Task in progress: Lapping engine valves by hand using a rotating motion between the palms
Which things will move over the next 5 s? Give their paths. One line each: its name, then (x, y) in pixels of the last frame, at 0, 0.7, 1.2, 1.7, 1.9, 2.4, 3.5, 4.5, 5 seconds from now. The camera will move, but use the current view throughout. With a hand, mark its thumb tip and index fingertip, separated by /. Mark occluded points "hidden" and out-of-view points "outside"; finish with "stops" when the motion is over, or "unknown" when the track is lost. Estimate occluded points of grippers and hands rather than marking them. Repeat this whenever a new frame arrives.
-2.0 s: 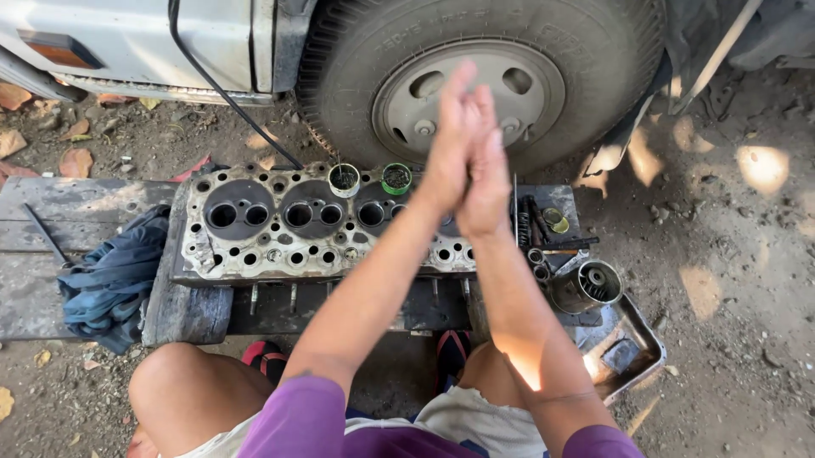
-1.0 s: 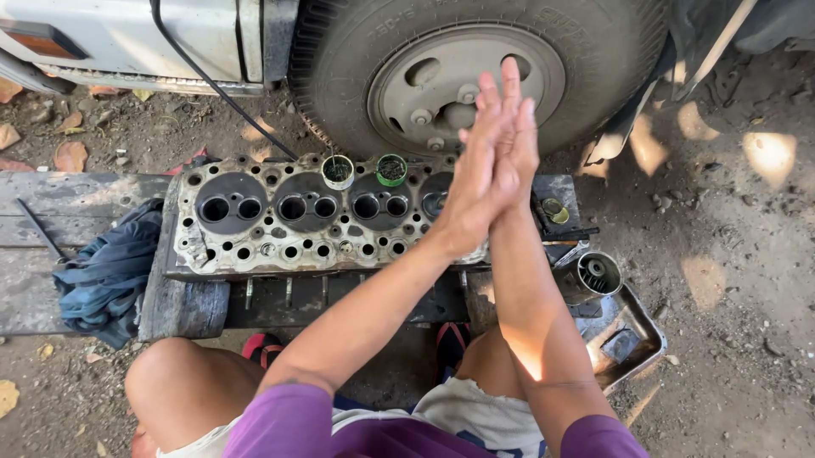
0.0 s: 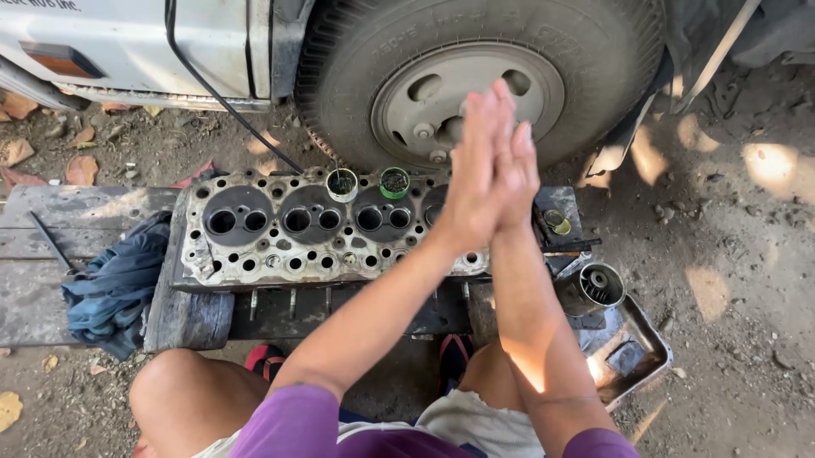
wooden valve lapping stick with suction cup: hidden hidden hidden hidden hidden hidden (419, 215) (470, 171) (467, 174)
left hand: (525, 195)/(519, 119) (473, 100)/(462, 48) (510, 164)/(506, 101) (523, 188)/(517, 123) (520, 187)/(514, 122) (501, 147)/(491, 87) (382, 194)/(402, 200) (477, 187)/(467, 174) (476, 185)/(465, 175)
right hand: (528, 128)/(500, 88) (516, 128)/(482, 89) (530, 125)/(502, 86) (518, 112)/(487, 79) (523, 109)/(492, 77) (514, 120)/(487, 85) (420, 234)/(418, 208) (459, 224)/(455, 209) (455, 222)/(452, 210)

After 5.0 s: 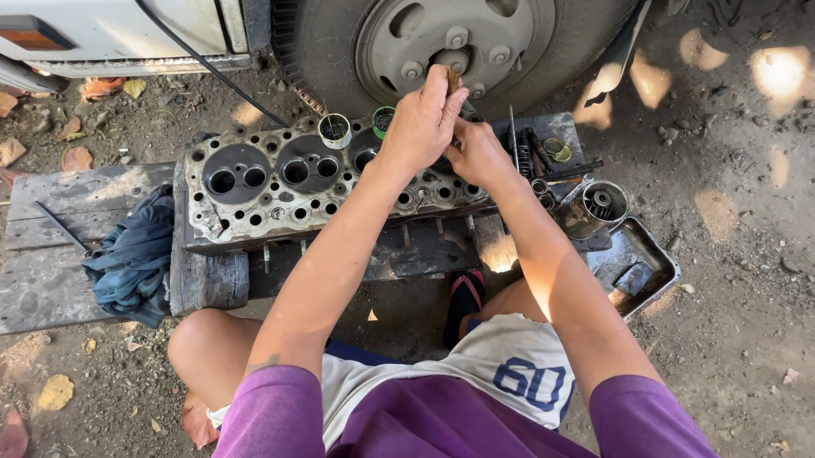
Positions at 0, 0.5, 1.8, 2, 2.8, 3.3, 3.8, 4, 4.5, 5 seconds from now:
wooden valve lapping stick with suction cup: (453, 92) (456, 91) (461, 80) (461, 80) (468, 86) (451, 96) (433, 108) (436, 106) (442, 103) hidden
left hand: (461, 96)/(449, 87) (463, 97)/(452, 85) (473, 54)/(456, 90) (473, 56)/(459, 89) (484, 64)/(460, 96) (456, 10)/outside (461, 42)/outside (465, 44)/outside outside (456, 31)/outside
right hand: (448, 148)/(443, 137) (452, 142)/(447, 135) (453, 147)/(452, 149) (453, 148)/(451, 148) (454, 146)/(451, 142) (467, 2)/outside (471, 10)/outside (474, 6)/outside (491, 2)/outside outside

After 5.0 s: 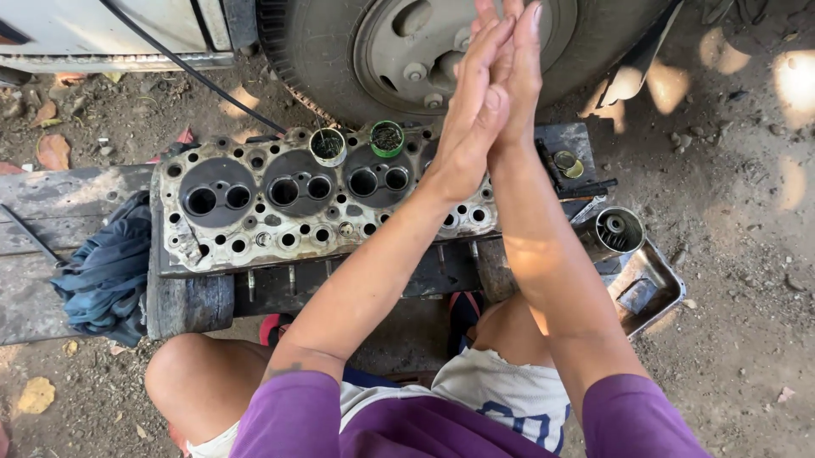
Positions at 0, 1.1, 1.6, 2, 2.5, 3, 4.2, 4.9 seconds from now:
wooden valve lapping stick with suction cup: hidden hidden (464, 129) (450, 144) hidden hidden (456, 125) (454, 124)
left hand: (481, 69)/(483, 5) (474, 52)/outside (443, 37)/outside (483, 74)/outside (481, 74)/(487, 3) (479, 55)/outside (466, 42)/outside (449, 32)/outside
right hand: (530, 28)/outside (515, 42)/(475, 22) (538, 36)/outside (508, 25)/outside (529, 24)/outside (516, 40)/outside (508, 54)/(461, 9) (505, 55)/(468, 4)

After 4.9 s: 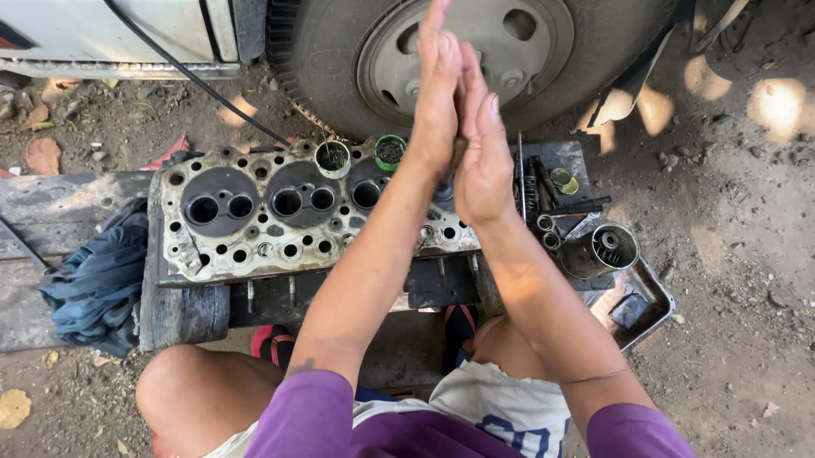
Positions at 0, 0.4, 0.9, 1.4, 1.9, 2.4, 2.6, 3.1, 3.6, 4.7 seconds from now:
left hand: (457, 66)/(449, 7) (468, 70)/(460, 7) (496, 142)/(503, 68) (500, 102)/(497, 28) (469, 63)/(454, 2) (499, 119)/(491, 38) (457, 60)/(448, 8) (493, 99)/(481, 23) (492, 105)/(490, 32) (492, 115)/(490, 44)
right hand: (508, 89)/(473, 41) (502, 95)/(470, 49) (539, 65)/(508, 15) (522, 44)/(494, 7) (506, 75)/(468, 25) (534, 54)/(497, 8) (505, 87)/(472, 36) (521, 65)/(492, 14) (523, 55)/(484, 19) (520, 57)/(496, 10)

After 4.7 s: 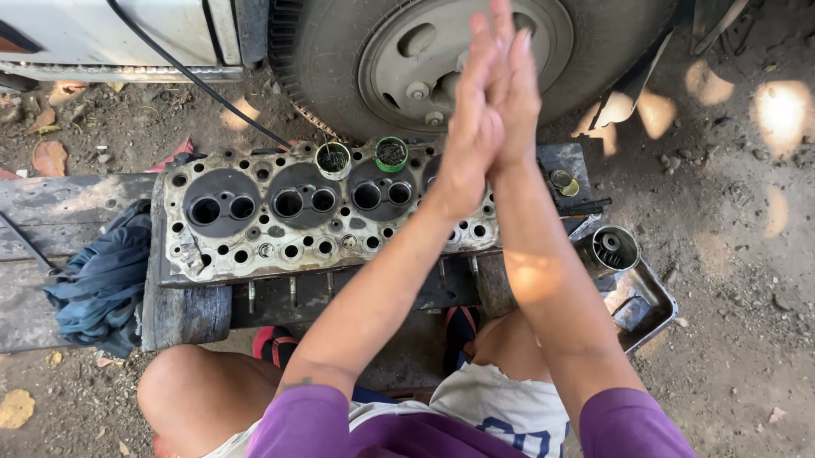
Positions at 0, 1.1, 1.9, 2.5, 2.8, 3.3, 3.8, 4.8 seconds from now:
left hand: (492, 106)/(490, 32) (491, 68)/outside (507, 101)/(502, 21) (510, 129)/(507, 41) (477, 51)/outside (474, 31)/(491, 27) (473, 45)/outside (487, 94)/(484, 13)
right hand: (521, 46)/outside (494, 41)/outside (529, 36)/outside (512, 66)/(471, 21) (527, 39)/(498, 0) (510, 78)/(468, 27) (500, 52)/(464, 8) (533, 37)/outside

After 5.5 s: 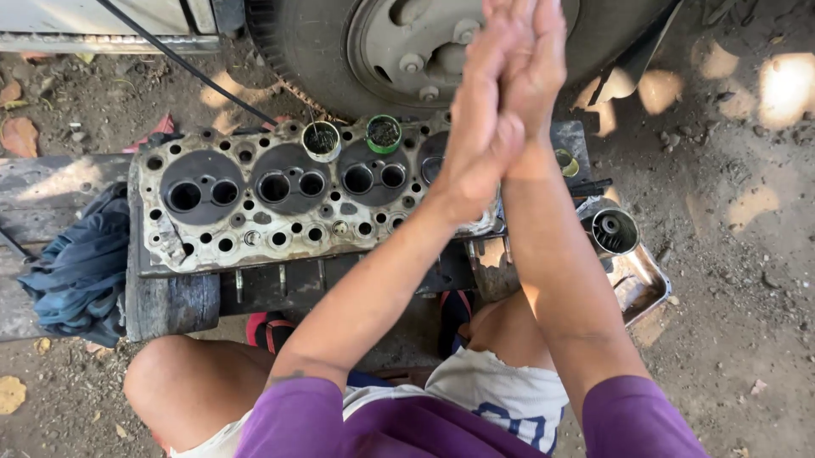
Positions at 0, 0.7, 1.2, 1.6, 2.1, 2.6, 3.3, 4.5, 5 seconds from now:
wooden valve lapping stick with suction cup: hidden (471, 151) (467, 124) (483, 109) (475, 101) (477, 98) (490, 105) (483, 111) (460, 143)
left hand: (505, 109)/(506, 21) (501, 88)/(495, 102) (470, 129)/(494, 95) (487, 124)/(480, 99) (480, 116)/(468, 97) (476, 111)/(461, 90) (484, 116)/(466, 100) (485, 122)/(475, 104) (492, 93)/(472, 25)
right hand: (547, 23)/outside (451, 167)/(451, 146) (459, 159)/(448, 137) (460, 170)/(469, 166) (445, 169)/(455, 157) (467, 228)/(472, 212) (475, 265)/(476, 240) (451, 166)/(445, 133) (494, 48)/(483, 35)

